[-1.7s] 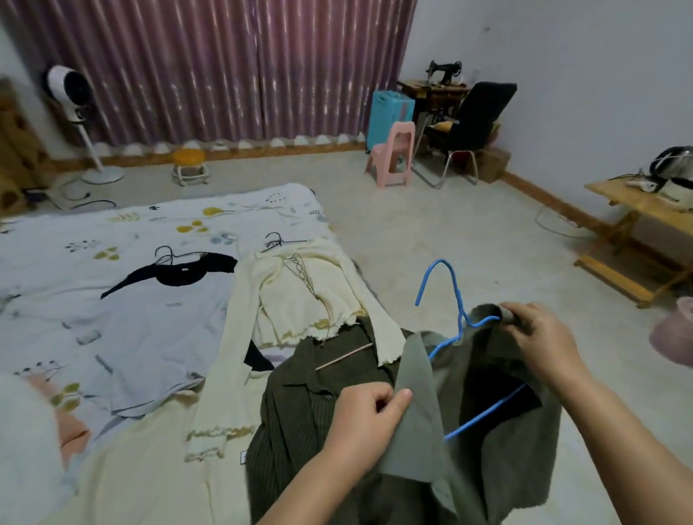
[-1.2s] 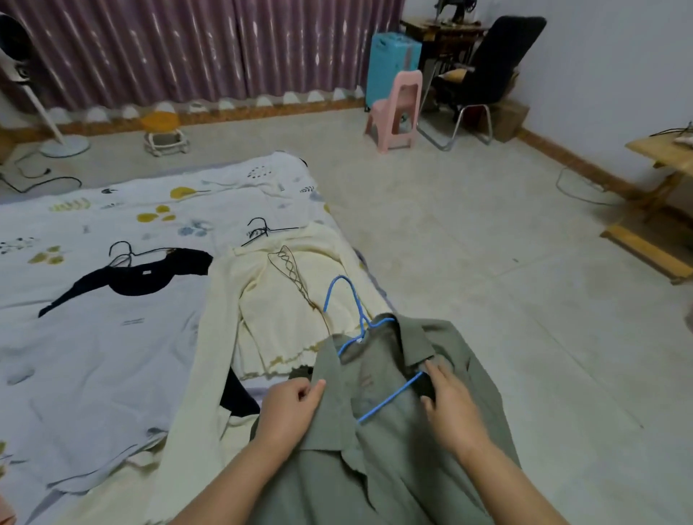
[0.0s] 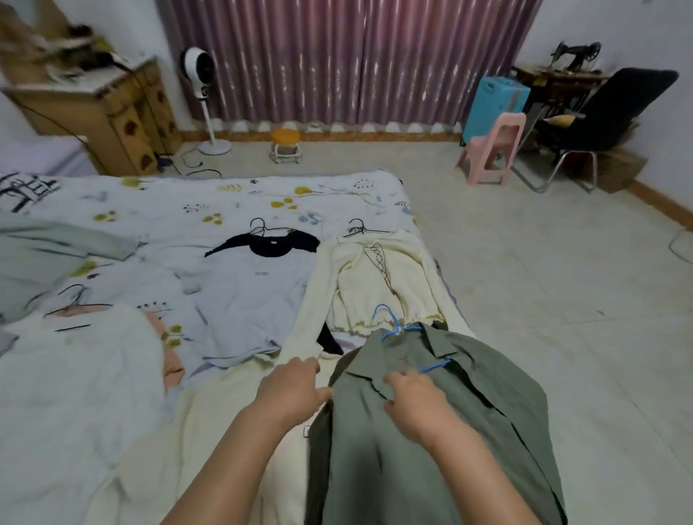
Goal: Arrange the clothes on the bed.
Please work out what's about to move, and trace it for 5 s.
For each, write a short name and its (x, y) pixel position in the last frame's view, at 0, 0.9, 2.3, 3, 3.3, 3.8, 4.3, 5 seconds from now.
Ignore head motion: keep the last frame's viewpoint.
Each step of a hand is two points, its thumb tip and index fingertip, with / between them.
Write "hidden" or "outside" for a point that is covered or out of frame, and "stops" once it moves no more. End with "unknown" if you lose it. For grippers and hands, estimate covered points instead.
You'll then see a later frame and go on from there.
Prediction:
cream padded jacket on black hanger: (70, 417) (70, 417) (70, 417) (100, 389) (75, 375) outside outside outside
left hand: (332, 381)/(318, 360) outside outside (18, 313)/(11, 317) outside outside outside unknown
right hand: (382, 392)/(382, 373) (28, 474)/(57, 443) (79, 319)/(97, 305) (106, 309)/(112, 305) (67, 299)/(70, 294) outside outside unknown

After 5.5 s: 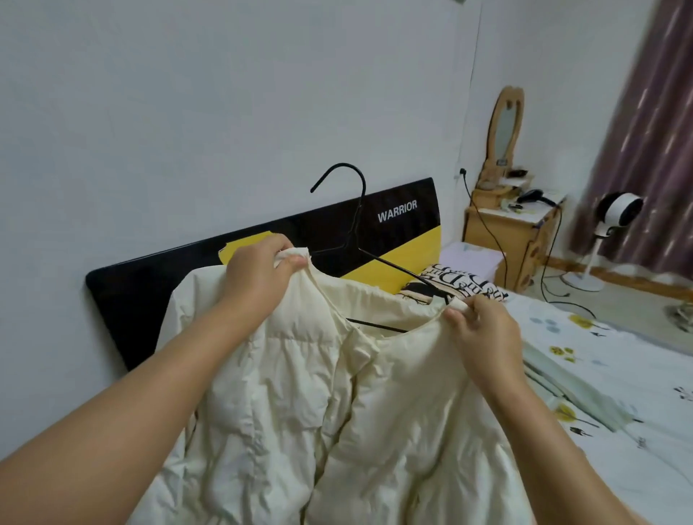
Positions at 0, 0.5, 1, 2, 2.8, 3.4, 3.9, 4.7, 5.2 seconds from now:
cream padded jacket on black hanger: (341, 417) (350, 378) (345, 378) (338, 429) stops
peach blazer on teal hanger: (583, 501) (583, 501) (583, 501) (583, 501) (583, 501) (583, 501) outside outside (680, 443)
left hand: (301, 253)/(295, 259) (327, 247)/(323, 250) (342, 264)/(337, 266) (364, 335)/(367, 336) (475, 430)/(477, 433) (529, 477)/(529, 459) (539, 475)/(526, 474) (614, 417)/(582, 403) (665, 321)/(638, 323)
right hand: (448, 305)/(457, 316) (418, 287)/(424, 290) (369, 310)/(387, 305) (368, 355)/(373, 358) (538, 475)/(540, 473) outside/(631, 519) outside outside outside

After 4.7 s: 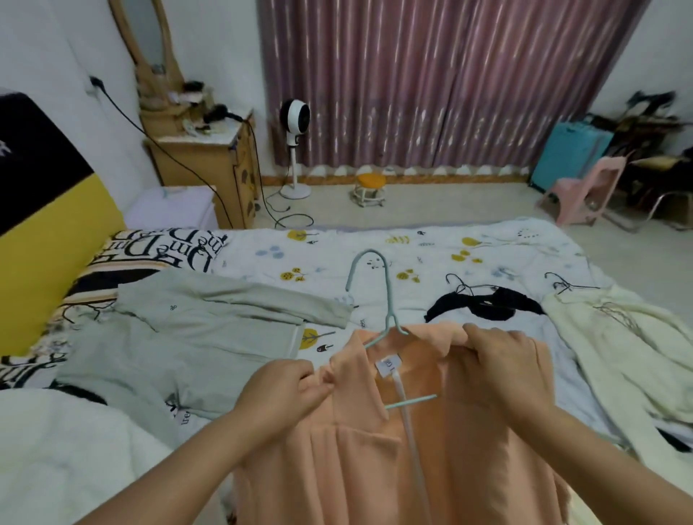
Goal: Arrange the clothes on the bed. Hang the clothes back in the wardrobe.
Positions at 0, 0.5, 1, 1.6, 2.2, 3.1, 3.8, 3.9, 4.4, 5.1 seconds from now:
cream padded jacket on black hanger: (70, 455) (70, 455) (70, 455) (70, 455) (70, 455) (70, 455) (70, 455) (70, 455) outside hidden
peach blazer on teal hanger: (401, 444) (387, 364) (350, 293) (247, 268) (224, 346) (236, 335) stops
left hand: (330, 380)/(296, 391) (327, 255)/(300, 275) (318, 166)/(302, 179) (153, 196)/(148, 220) (96, 328)/(68, 320) (82, 359)/(82, 366) outside outside outside unknown
right hand: (460, 362)/(476, 361) (475, 246)/(489, 217) (268, 345)/(315, 295) (241, 305)/(242, 303) (231, 380)/(230, 358) (189, 372)/(183, 374) (14, 399)/(14, 381) (6, 403)/(10, 372) outside/(2, 402) outside

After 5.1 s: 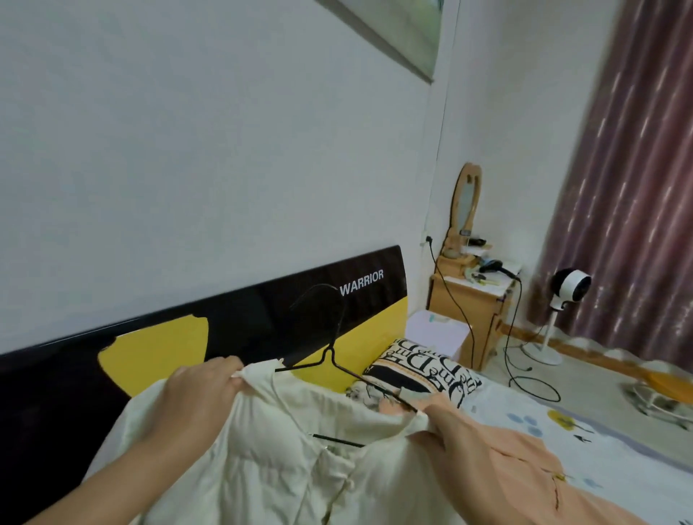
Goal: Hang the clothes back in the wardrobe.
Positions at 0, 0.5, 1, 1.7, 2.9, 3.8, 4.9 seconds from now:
cream padded jacket on black hanger: (309, 471) outside hidden hidden hidden hidden hidden
left hand: (239, 366)/(241, 378) outside unknown
right hand: (410, 433)/(414, 435) outside unknown

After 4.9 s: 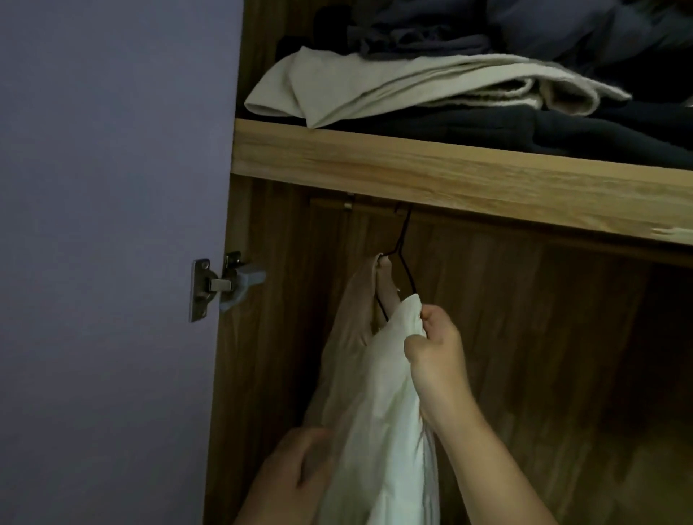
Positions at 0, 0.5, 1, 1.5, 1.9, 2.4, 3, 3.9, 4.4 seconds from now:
cream padded jacket on black hanger: (374, 417) (345, 391) (364, 431) outside outside hidden hidden hidden hidden
left hand: (331, 437)/(334, 410) (316, 419)/(315, 395) (344, 471)/(346, 439) outside outside unknown
right hand: (406, 347)/(393, 316) (365, 313)/(365, 287) (371, 405)/(386, 360) outside outside unknown

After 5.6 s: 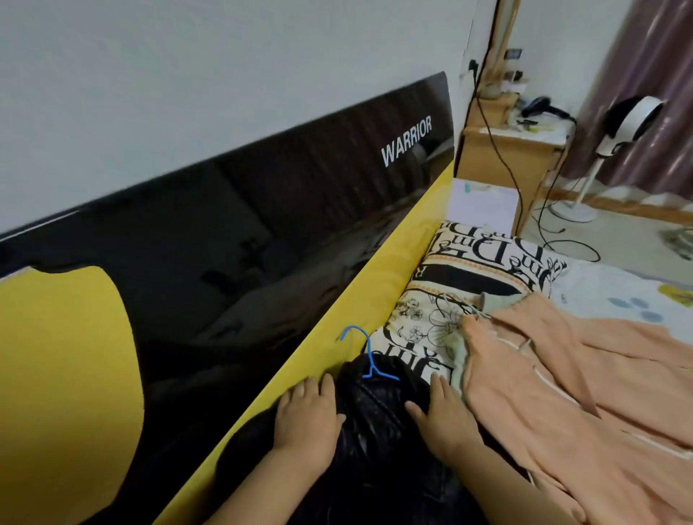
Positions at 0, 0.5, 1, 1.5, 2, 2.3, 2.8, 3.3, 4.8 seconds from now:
black leather jacket on blue hanger: (374, 465) (382, 484) (425, 521) outside outside hidden hidden hidden hidden
left hand: (342, 401)/(327, 361) (351, 418)/(328, 394) outside/(367, 505) unknown
right hand: (407, 396)/(435, 366) (422, 389)/(438, 399) (572, 473)/(623, 513) unknown

